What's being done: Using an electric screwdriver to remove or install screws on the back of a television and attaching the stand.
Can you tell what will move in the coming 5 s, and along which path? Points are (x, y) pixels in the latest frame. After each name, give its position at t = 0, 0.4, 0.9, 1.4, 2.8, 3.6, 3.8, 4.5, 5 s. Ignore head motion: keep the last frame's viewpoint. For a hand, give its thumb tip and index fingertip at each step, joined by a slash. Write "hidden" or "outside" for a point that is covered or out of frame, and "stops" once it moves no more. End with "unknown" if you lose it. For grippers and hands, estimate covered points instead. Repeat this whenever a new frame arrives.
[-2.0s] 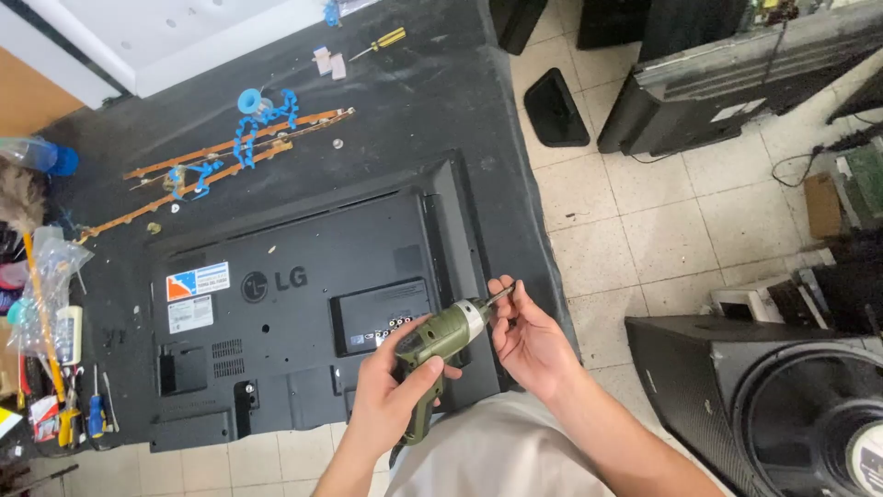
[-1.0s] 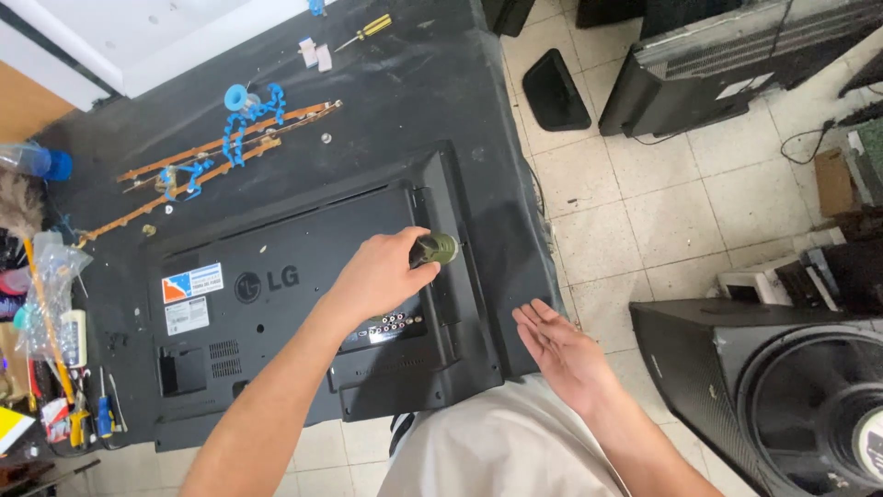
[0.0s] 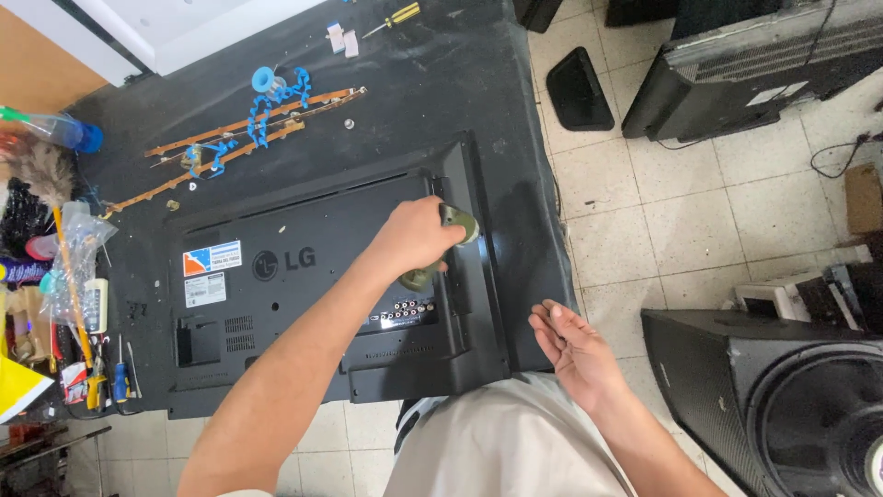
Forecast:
green electric screwdriver: (455, 228) (431, 313) (435, 356) (389, 365) (471, 405) (494, 379) (493, 378) (382, 416) (365, 486)
left hand: (461, 233)/(439, 219) (436, 320)/(441, 294) (432, 373)/(445, 342) (376, 379)/(401, 353) (466, 433)/(468, 383) (503, 407)/(481, 362) (502, 404)/(478, 363) (377, 433)/(379, 397) outside/(364, 464)
right hand: (558, 309)/(545, 304) (563, 311)/(549, 312) (540, 323)/(523, 342) (501, 359)/(495, 386) (607, 377)/(599, 371) (613, 379)/(594, 374) (619, 375)/(592, 378) (564, 388)/(556, 359) (489, 423)/(483, 406)

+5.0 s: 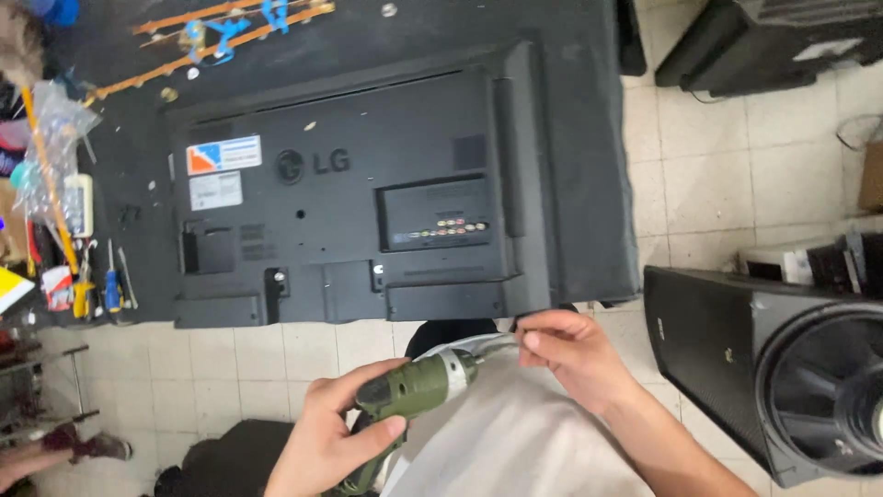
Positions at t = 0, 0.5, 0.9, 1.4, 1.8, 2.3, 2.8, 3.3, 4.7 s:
green electric screwdriver: (411, 389) (330, 378) (283, 376) (307, 360) (363, 305) (411, 247) (421, 226) (430, 223) (145, 369)
left hand: (405, 419)/(408, 368) (313, 409)/(324, 359) (268, 409)/(278, 359) (297, 396)/(293, 348) (359, 339)/(340, 289) (401, 271)/(399, 236) (422, 243)/(405, 220) (433, 241)/(410, 223) (125, 359)/(163, 356)
right hand: (531, 341)/(525, 324) (434, 339)/(427, 338) (394, 328)/(391, 327) (389, 290)/(387, 296) (426, 247)/(417, 265) (442, 241)/(428, 235) (448, 241)/(427, 235) (441, 273)/(424, 263) (134, 230)/(132, 220)

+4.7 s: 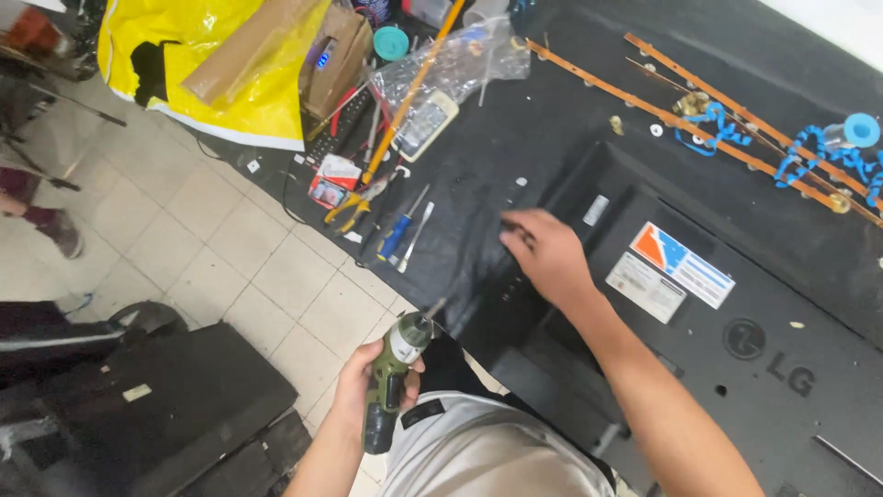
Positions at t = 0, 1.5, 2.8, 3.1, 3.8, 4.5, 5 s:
green electric screwdriver: (395, 370) (314, 298) (320, 299) (336, 297) (472, 362) (591, 468) (615, 494)
handful of small black screws: (486, 202) (493, 165) (547, 150) (635, 233) (723, 432) hidden hidden
left hand: (380, 341)/(419, 369) (306, 274)/(339, 279) (312, 275)/(345, 278) (331, 272)/(356, 279) (472, 348)/(486, 342) (595, 481)/(592, 451) outside/(620, 470)
right hand: (507, 236)/(503, 218) (490, 142)/(488, 147) (550, 116)/(548, 120) (649, 202)/(647, 227) (745, 413)/(749, 430) (663, 473)/(632, 459) (640, 458)/(644, 495)

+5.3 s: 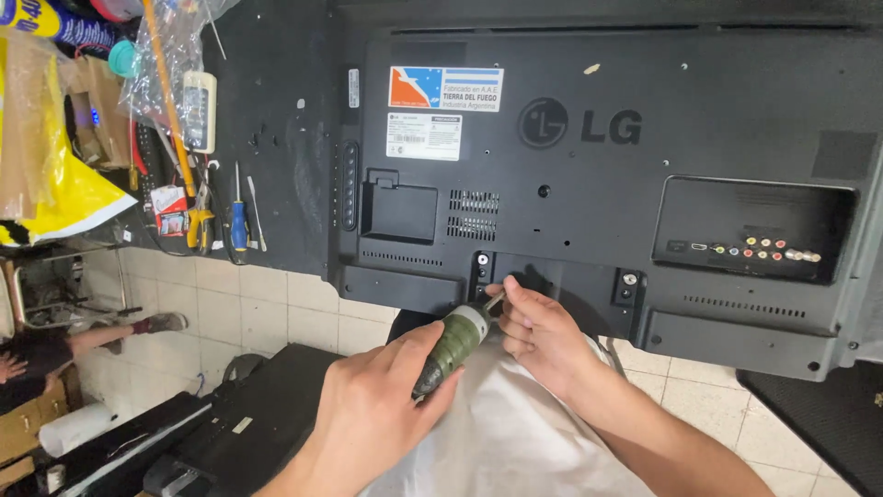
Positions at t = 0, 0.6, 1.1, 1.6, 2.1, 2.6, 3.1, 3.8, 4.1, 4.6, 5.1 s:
green electric screwdriver: (450, 349) (450, 316) (456, 304) (455, 293) (457, 292) (454, 290) (449, 285) (452, 358) (437, 349) (440, 330) (568, 335)
handful of small black screws: hidden hidden (616, 322) (669, 315) (670, 310) (671, 313) (667, 324) hidden hidden hidden (785, 384)
left hand: (455, 369)/(435, 327) (455, 337)/(432, 302) (457, 328)/(434, 300) (456, 312)/(427, 305) (458, 312)/(428, 309) (455, 310)/(426, 306) (451, 302)/(420, 298) (450, 377)/(448, 338) (433, 367)/(438, 333) (449, 320)/(466, 312) (573, 365)/(568, 306)
right hand: (510, 281)/(488, 292) (551, 305)/(518, 306) (615, 306)/(605, 285) (694, 290)/(673, 278) (700, 285)/(674, 254) (693, 298)/(672, 257) (683, 312)/(676, 286) (567, 316)/(551, 306) (545, 320)/(530, 311) (564, 326)/(554, 317) (808, 369)/(763, 333)

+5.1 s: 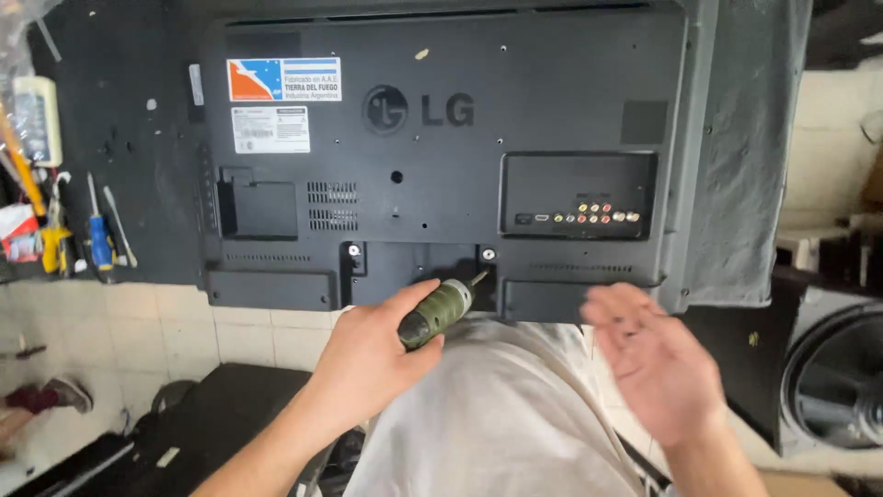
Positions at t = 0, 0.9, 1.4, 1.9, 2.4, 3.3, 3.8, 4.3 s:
green electric screwdriver: (435, 312) (489, 290) (488, 293) (490, 293) (430, 325) (414, 332) (540, 300) (672, 236)
handful of small black screws: (629, 333) (720, 295) (777, 289) (752, 291) (724, 282) hidden hidden (766, 247)
left hand: (436, 340)/(437, 285) (477, 322)/(462, 312) (480, 321)/(461, 310) (481, 322)/(463, 317) (443, 316)/(438, 300) (425, 343)/(444, 306) (551, 325)/(559, 273) (672, 268)/(661, 211)
right hand: (644, 317)/(612, 290) (749, 266)/(712, 248) (798, 262)/(794, 241) (759, 268)/(762, 245) (725, 271)/(733, 251) (566, 311)/(552, 300) (649, 266)/(634, 261) (779, 216)/(739, 218)

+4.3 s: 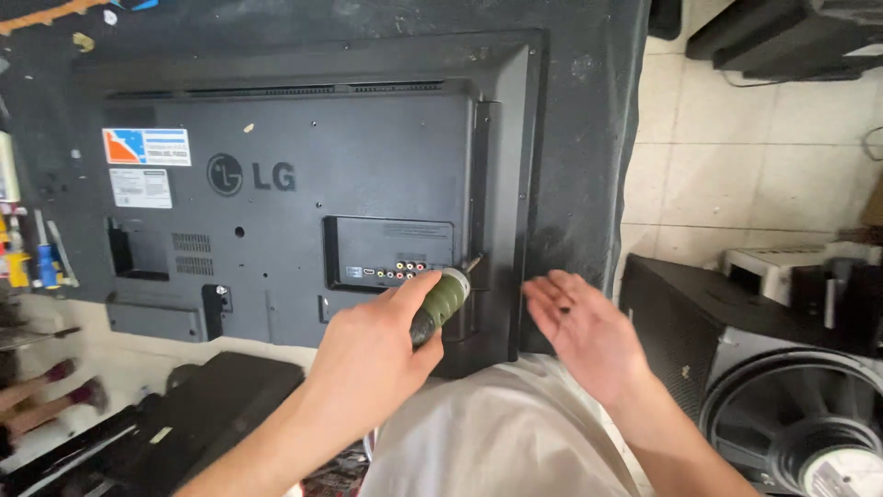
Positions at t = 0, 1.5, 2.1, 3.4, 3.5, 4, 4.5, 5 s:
green electric screwdriver: (439, 302) (470, 273) (464, 271) (440, 363) (449, 361) (436, 145) (445, 133) (434, 158)
left hand: (432, 333)/(435, 278) (452, 301)/(448, 267) (436, 300)/(432, 288) (448, 383)/(449, 331) (453, 386)/(454, 330) (441, 166)/(429, 162) (451, 136)/(418, 105) (490, 109)/(465, 107)
right hand: (575, 280)/(550, 277) (588, 285)/(566, 267) (561, 292)/(549, 281) (526, 276)/(507, 291) (526, 276)/(510, 291) (543, 281)/(523, 255) (575, 271)/(555, 263) (573, 264)/(548, 250)

